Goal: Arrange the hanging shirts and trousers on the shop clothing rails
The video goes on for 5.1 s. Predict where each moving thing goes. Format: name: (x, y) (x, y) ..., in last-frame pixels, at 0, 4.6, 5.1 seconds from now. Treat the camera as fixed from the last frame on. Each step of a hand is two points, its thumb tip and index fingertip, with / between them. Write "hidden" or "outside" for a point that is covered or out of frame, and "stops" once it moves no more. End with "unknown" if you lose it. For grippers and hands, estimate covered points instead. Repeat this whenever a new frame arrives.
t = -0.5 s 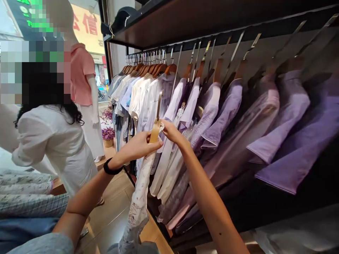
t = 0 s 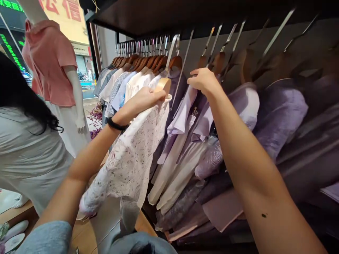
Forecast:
white floral shirt on wooden hanger: (135, 148) (164, 113) (170, 100)
white trousers on wooden clip hanger: (183, 173) (183, 173) (194, 161)
left hand: (165, 95)/(158, 103) (202, 78)/(195, 71) unknown
right hand: (190, 83)/(190, 77) (211, 80)/(206, 85) (219, 125)/(232, 118)

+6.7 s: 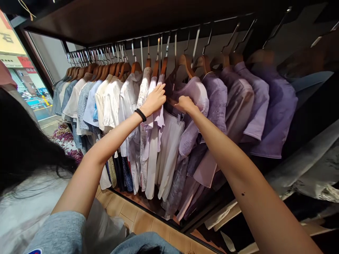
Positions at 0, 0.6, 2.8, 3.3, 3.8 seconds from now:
white trousers on wooden clip hanger: (170, 148) (173, 151) (156, 189) (161, 179) (158, 188)
purple patterned trousers on wooden clip hanger: (176, 185) (176, 185) (176, 185) (181, 183) (188, 180)
left hand: (163, 99)/(169, 98) (171, 91)/(174, 90) (168, 127)/(164, 133) (167, 127)/(164, 134) (162, 131)/(161, 142)

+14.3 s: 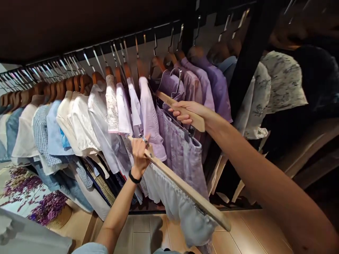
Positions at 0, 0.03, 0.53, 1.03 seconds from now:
white trousers on wooden clip hanger: (177, 203) (176, 202) (168, 197) (163, 189)
purple patterned trousers on wooden clip hanger: (184, 154) (182, 153) (167, 150) hidden
left hand: (147, 143)/(150, 135) (146, 143)/(149, 135) (138, 145)/(142, 136) (139, 144)/(143, 134)
right hand: (171, 107)/(171, 109) (169, 107)/(170, 109) (153, 95)/(155, 95) unknown

